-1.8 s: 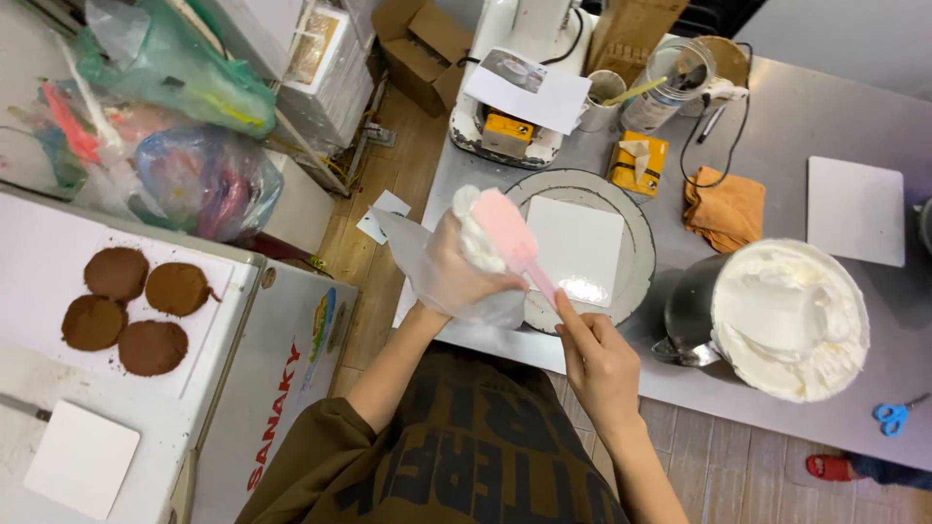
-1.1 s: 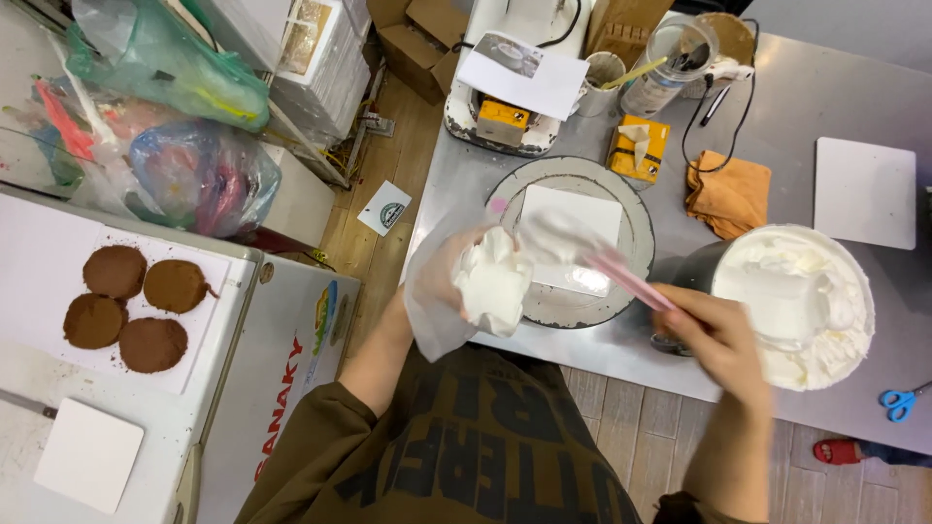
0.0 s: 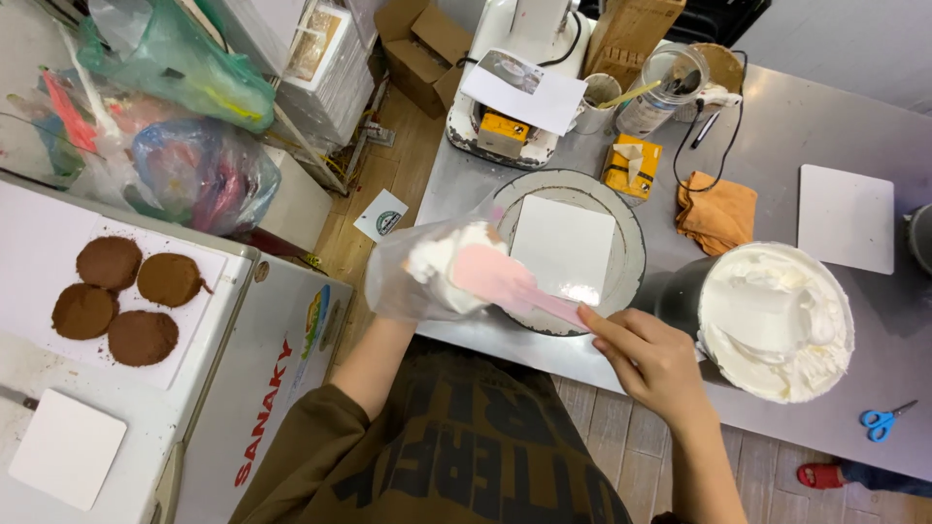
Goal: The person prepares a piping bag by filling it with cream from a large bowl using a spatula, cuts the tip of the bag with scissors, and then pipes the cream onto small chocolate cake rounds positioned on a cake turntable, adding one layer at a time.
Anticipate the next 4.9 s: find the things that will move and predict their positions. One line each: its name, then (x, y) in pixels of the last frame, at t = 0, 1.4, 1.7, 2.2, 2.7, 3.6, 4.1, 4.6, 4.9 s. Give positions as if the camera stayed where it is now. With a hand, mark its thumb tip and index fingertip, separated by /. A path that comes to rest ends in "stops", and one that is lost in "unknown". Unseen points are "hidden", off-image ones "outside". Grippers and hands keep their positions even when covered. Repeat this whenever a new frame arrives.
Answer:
clear plastic piping bag: hidden (425, 258) (446, 277) (463, 284) (405, 267) (432, 275) (448, 278) (431, 277) (417, 263)
pink spatula: (521, 288) (801, 302) (770, 310) (532, 274) (705, 325) (763, 301) (520, 260) (538, 316) (762, 285)
right hand: (597, 340)/(584, 309) (820, 343)/(818, 343) (785, 339)/(779, 328) (576, 336)/(572, 305) (754, 368)/(741, 331) (782, 341)/(778, 316) (566, 330)/(563, 302) (605, 369)/(590, 341) (795, 362)/(808, 328)

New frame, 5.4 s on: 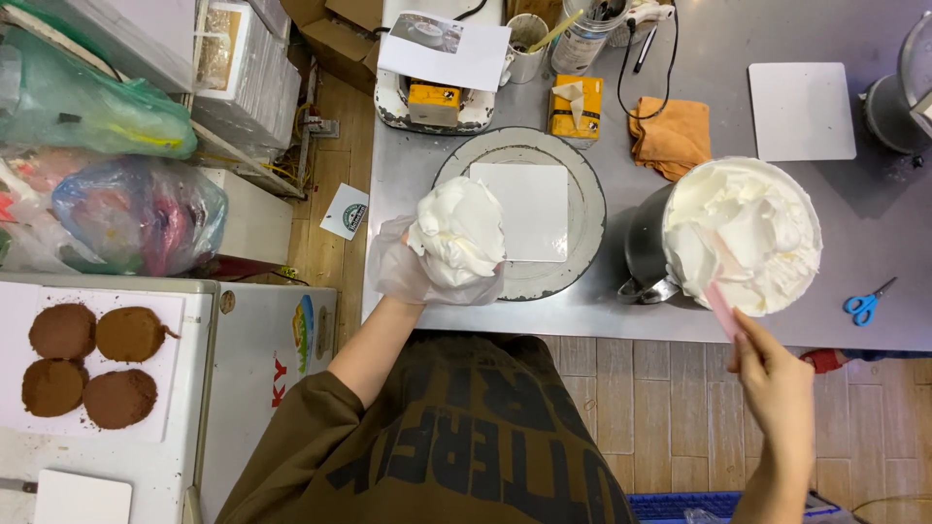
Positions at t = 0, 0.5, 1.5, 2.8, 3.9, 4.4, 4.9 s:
clear plastic piping bag: (444, 245) (448, 256) (419, 243) (447, 234) (459, 275) (483, 278) (508, 268)
pink spatula: (714, 291) (574, 235) (782, 291) (615, 327) (768, 342) stops
left hand: (422, 229)/(437, 217) (457, 237)/(475, 222) (417, 229)/(428, 211) (486, 240)/(490, 201) (470, 264)/(473, 226) (473, 269)/(477, 227) (499, 288)/(509, 236)
right hand: (741, 341)/(743, 315) (601, 305)/(597, 288) (803, 328)/(805, 328) (684, 384)/(672, 358) (556, 288)/(513, 273) (572, 301)/(545, 297) (634, 295)/(619, 322)

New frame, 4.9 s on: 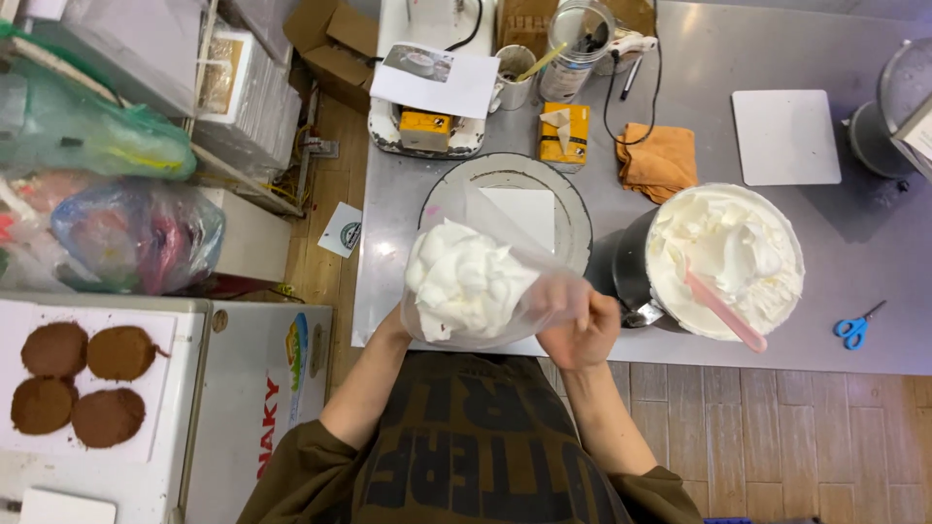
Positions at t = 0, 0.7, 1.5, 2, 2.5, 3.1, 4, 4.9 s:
clear plastic piping bag: (473, 279) (509, 308) (506, 309) (511, 300) (491, 280) (521, 316) (557, 260) (550, 251)
left hand: (465, 299)/(473, 248) (493, 362)/(517, 275) (476, 388)/(529, 272) (489, 368)/(529, 244) (472, 319)/(488, 228) (467, 337)/(482, 218) (549, 350)/(544, 345) (506, 291)/(492, 293)
right hand: (591, 293)/(580, 321) (488, 303)/(491, 297) (505, 346)/(513, 309) (566, 361)/(564, 311) (590, 307)/(575, 311) (491, 335)/(505, 281) (509, 345)/(542, 273) (504, 311)/(568, 256)

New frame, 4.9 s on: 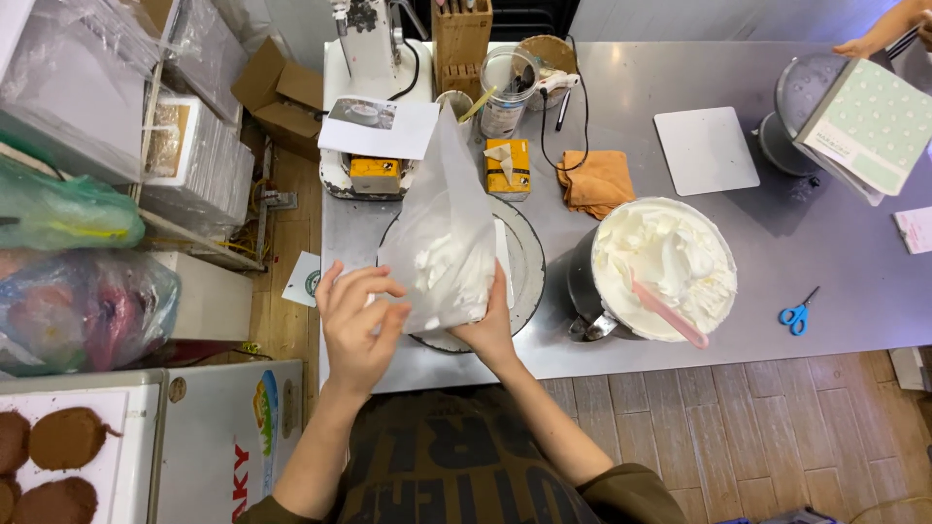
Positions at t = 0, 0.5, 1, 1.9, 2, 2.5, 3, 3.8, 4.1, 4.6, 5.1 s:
clear plastic piping bag: (444, 255) (454, 242) (454, 249) (380, 304) (363, 304) (338, 348) (344, 347) (413, 286) (441, 282) (439, 284) (469, 277)
left hand: (413, 302)/(401, 308) (440, 281)/(415, 282) (428, 313)/(412, 301) (370, 330)/(354, 331) (357, 359)/(337, 347) (339, 442)/(326, 409) (337, 438)/(317, 407) (359, 307)/(306, 273) (422, 281)/(406, 267) (416, 266)/(414, 267) (438, 276)/(438, 275)
right hand: (436, 324)/(485, 256) (445, 310)/(502, 247) (455, 331)/(480, 264) (533, 247)/(490, 224) (506, 225)/(463, 201) (434, 217)/(383, 217) (449, 215)/(446, 223) (482, 210)/(500, 185) (465, 227)/(491, 203) (457, 350)/(412, 240) (452, 328)/(446, 284)

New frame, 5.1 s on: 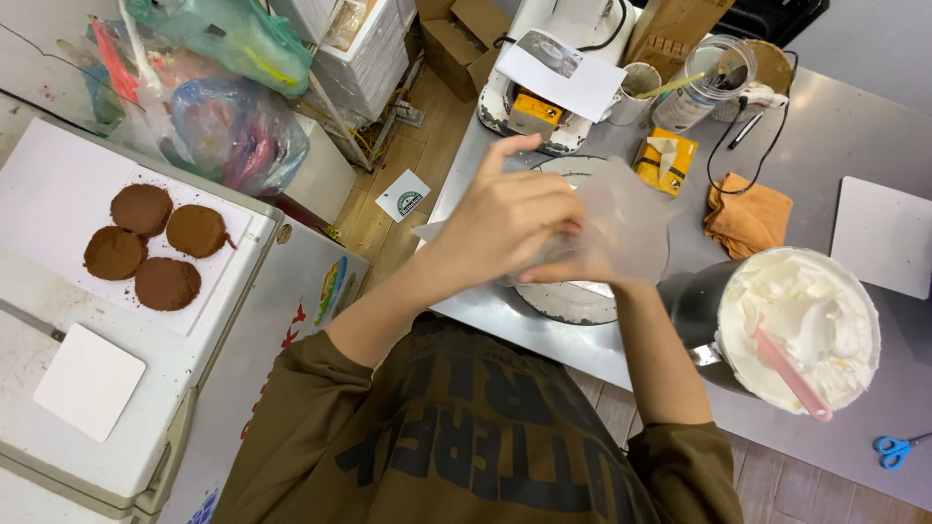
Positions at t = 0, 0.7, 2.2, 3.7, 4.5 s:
clear plastic piping bag: (582, 233) (526, 273) (570, 274) (570, 244) (561, 237)
left hand: (567, 225)/(569, 224) (536, 226)/(525, 220) (540, 331)/(551, 226) (552, 310)/(554, 252) (545, 306)/(565, 243)
right hand: (532, 275)/(542, 227) (543, 248)/(526, 236) (659, 216)/(620, 255) (645, 212)/(601, 174) (623, 230)/(580, 213)

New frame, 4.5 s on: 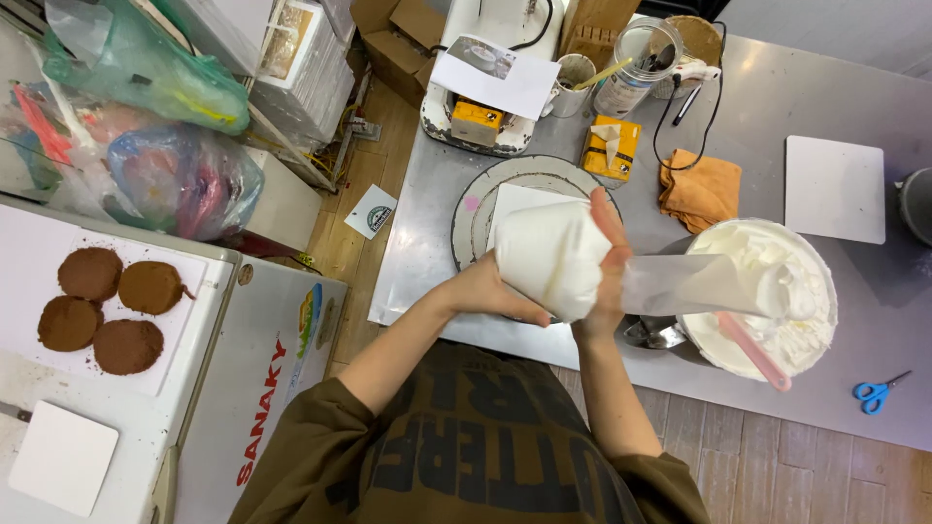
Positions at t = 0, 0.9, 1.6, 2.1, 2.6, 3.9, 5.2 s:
clear plastic piping bag: (556, 259) (540, 276) (518, 257) (470, 250) (433, 246) (287, 250) (143, 288)
blue-handled scissors: (875, 393) (875, 393) (875, 393) (875, 393) (817, 343) (353, 327) (281, 329)
left hand: (541, 328)/(560, 265) (521, 324)/(518, 254) (525, 307)/(504, 214) (456, 271)/(475, 204) (394, 233)/(420, 201) (168, 238)/(205, 263) outside/(58, 287)
right hand: (617, 254)/(576, 236) (577, 264)/(549, 206) (546, 210)/(533, 227) (889, 380)/(926, 394) (761, 358)/(791, 368) (404, 330)/(416, 274) (274, 375)/(308, 294)

